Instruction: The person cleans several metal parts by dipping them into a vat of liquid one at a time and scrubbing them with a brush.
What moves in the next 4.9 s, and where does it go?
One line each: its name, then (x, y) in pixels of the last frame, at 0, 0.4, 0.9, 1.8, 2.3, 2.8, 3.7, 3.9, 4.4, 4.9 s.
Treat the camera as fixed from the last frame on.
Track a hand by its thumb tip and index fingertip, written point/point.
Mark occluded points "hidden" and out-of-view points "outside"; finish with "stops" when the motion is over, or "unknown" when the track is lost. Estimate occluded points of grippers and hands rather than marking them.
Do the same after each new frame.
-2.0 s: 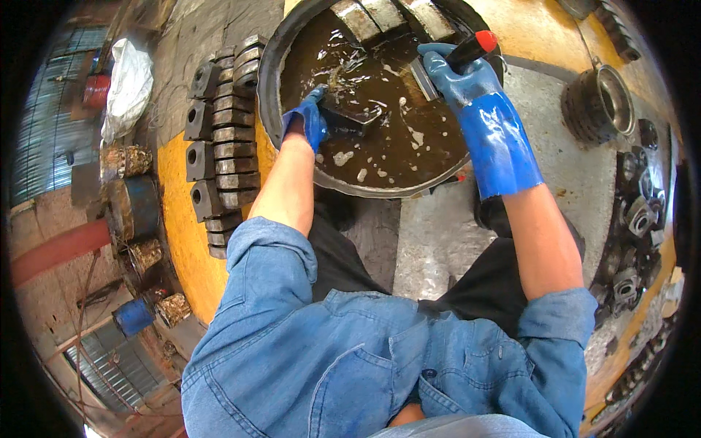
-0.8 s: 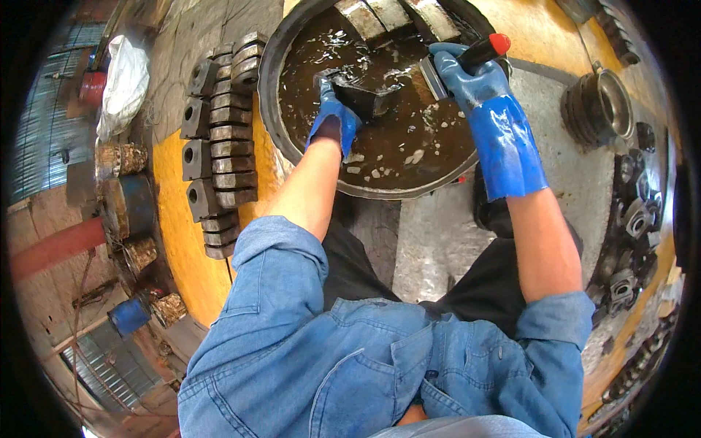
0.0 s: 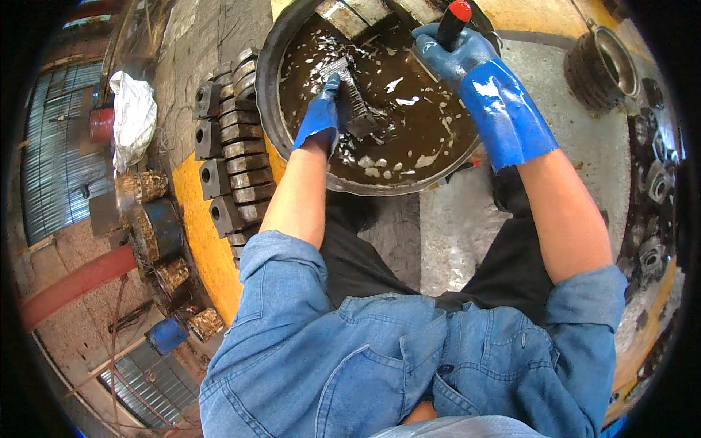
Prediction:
wire brush with red-tipped black handle: (445, 36) (415, 68) (395, 151) (353, 167) stops
square metal bearing housing: (354, 102) (352, 97) (354, 111) (338, 106) (318, 95) (333, 98) (343, 129) (329, 127) (311, 142) (302, 151)
left hand: (339, 79)/(346, 91) (353, 90)/(363, 95) (323, 80)/(343, 88) (316, 92)/(334, 98) (276, 77)/(298, 75) (292, 75)/(305, 72) (294, 83)/(324, 92) (278, 81)/(307, 90) (249, 108)/(285, 107) (240, 126)/(276, 127)
right hand: (420, 42)/(422, 38) (407, 84)/(413, 82) (418, 148)/(415, 145) (342, 136)/(351, 122) (317, 150)/(331, 133) (324, 163)/(343, 146) (373, 110)/(375, 96) (405, 128)/(405, 111) (398, 163)/(398, 157) (376, 158)/(358, 134)

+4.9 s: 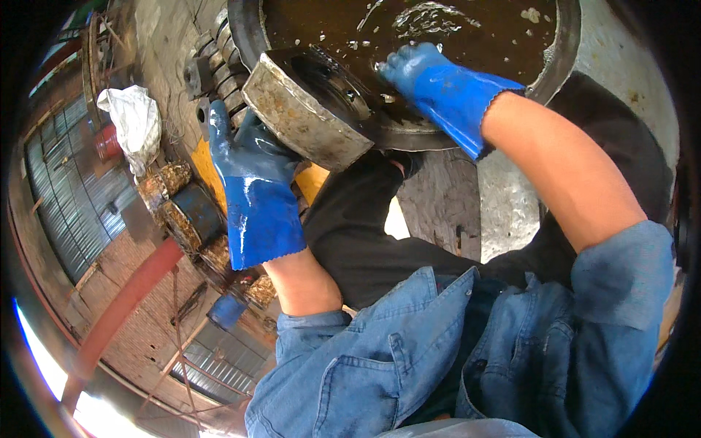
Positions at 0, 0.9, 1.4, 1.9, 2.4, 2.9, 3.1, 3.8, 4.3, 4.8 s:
wire brush with red-tipped black handle: (389, 118) (414, 95) (432, 113) (421, 48) (391, 36) (385, 74) (401, 102) (375, 56) (383, 77) (412, 21)
square metal bearing housing: (312, 108) (314, 108) (326, 101) (341, 97) (344, 98) (343, 97) (347, 92) (347, 93) (353, 92) (387, 73)
left hand: (214, 106)/(269, 87) (217, 106)/(270, 90) (229, 93)/(279, 80) (250, 73)/(302, 70) (263, 68)/(309, 65) (260, 71)/(309, 66) (261, 67)/(309, 64) (267, 66)/(312, 66) (276, 61)/(316, 59) (329, 27)/(360, 33)
right hand: (414, 93)/(382, 67) (462, 72)/(453, 66) (450, 95)/(442, 89) (446, 57)/(444, 46) (373, 56)/(354, 44) (389, 98)/(373, 87) (406, 100)/(380, 93) (386, 93)/(382, 78) (401, 82)/(376, 67) (398, 51)/(415, 37)

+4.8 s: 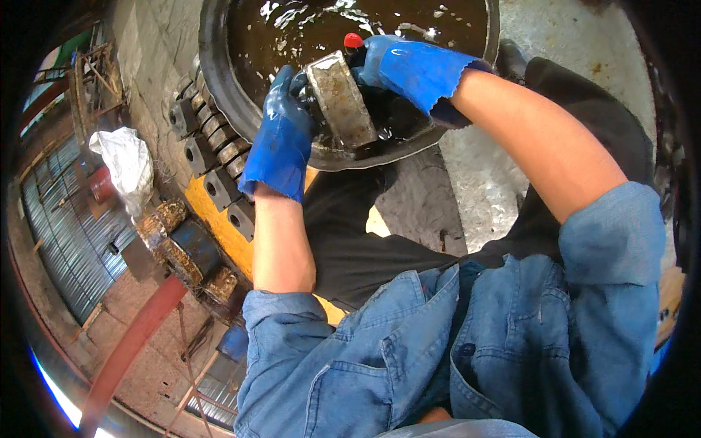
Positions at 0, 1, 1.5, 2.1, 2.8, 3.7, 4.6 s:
wire brush with red-tipped black handle: (355, 50) (345, 68) (356, 83) (355, 43) (358, 78) (352, 77) (334, 50)
square metal bearing housing: (342, 101) (322, 90) (325, 86) (330, 80) (326, 86) (323, 87) (312, 88)
left hand: (285, 69)/(314, 68) (330, 71)/(298, 69) (332, 73)/(299, 65) (333, 67)/(304, 59) (334, 68)/(301, 59) (312, 64)/(294, 62) (294, 68)/(302, 58)
right hand: (347, 79)/(364, 62) (337, 92)/(349, 81) (353, 99)/(354, 89) (339, 73)/(360, 63) (364, 80)/(353, 69) (353, 80)/(338, 70) (312, 79)/(332, 88)

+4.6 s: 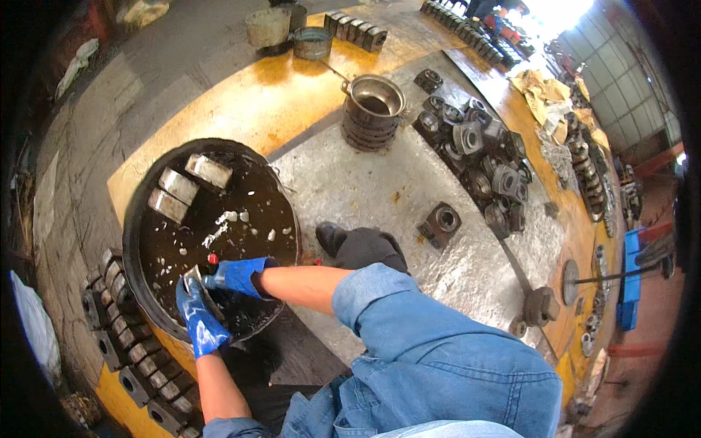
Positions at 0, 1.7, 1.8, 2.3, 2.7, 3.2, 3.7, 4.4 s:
wire brush with red-tipped black handle: (212, 266) (217, 292) (216, 282) (219, 287) (222, 268) (222, 281) (221, 273) (223, 288)
square metal bearing housing: (203, 291) (200, 294) (203, 293) (203, 293) (204, 277) (206, 292) stops
left hand: (192, 278)/(194, 271) (188, 283)/(188, 276) (191, 283)/(190, 276) (188, 282)/(189, 276) (205, 287)/(190, 260) (189, 279)/(186, 278) stops
right hand: (203, 284)/(214, 291) (222, 292)/(215, 288) (223, 292)/(220, 287) (227, 301)/(224, 294) (221, 278)/(218, 275) (228, 295)/(223, 288) (221, 283)/(215, 273) (229, 287)/(215, 283)

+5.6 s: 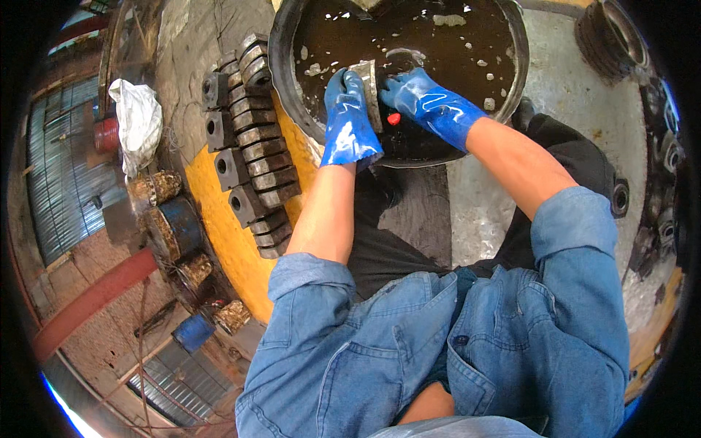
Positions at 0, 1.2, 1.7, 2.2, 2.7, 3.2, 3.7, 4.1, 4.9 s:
wire brush with red-tipped black handle: (392, 112) (390, 85) (423, 71) (399, 72) (391, 100) (423, 123) (400, 148) (401, 149) hidden
square metal bearing housing: (367, 94) (370, 93) (372, 94) (369, 97) (366, 97) (386, 97) (372, 102) (367, 98) (386, 94)
left hand: (352, 73)/(348, 72) (355, 76)/(344, 72) (349, 72)/(352, 73) (348, 72)/(353, 74) (344, 79)/(347, 83) (354, 61)/(381, 68) (287, 67)/(326, 67) (270, 64)/(315, 64) (283, 52)/(329, 59)
right hand: (397, 102)/(387, 95) (396, 99)/(394, 88) (401, 86)/(399, 70) (384, 93)/(387, 95) (401, 89)/(398, 86) (442, 122)/(438, 115) (419, 146)/(414, 141) (414, 143)/(412, 138) (424, 140)/(421, 134)

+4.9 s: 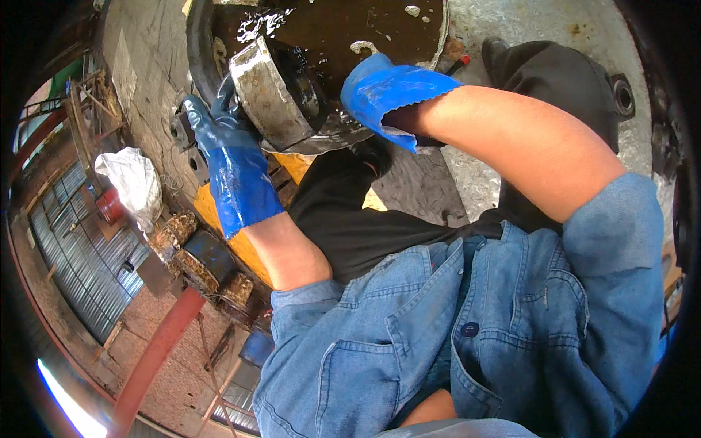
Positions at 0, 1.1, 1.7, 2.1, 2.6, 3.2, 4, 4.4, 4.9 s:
wire brush with red-tipped black handle: hidden hidden hidden hidden (387, 138) (387, 138) (380, 103) (339, 70) (327, 56)
square metal bearing housing: (277, 93) (272, 99) (273, 100) outside hidden hidden hidden hidden hidden
left hand: (182, 102)/(236, 76) (185, 110)/(231, 81) (204, 99)/(231, 80) outside unknown
right hand: (369, 106)/(364, 101) (305, 157)/(311, 130) (291, 163)/(299, 145) (331, 98)/(326, 66) unknown

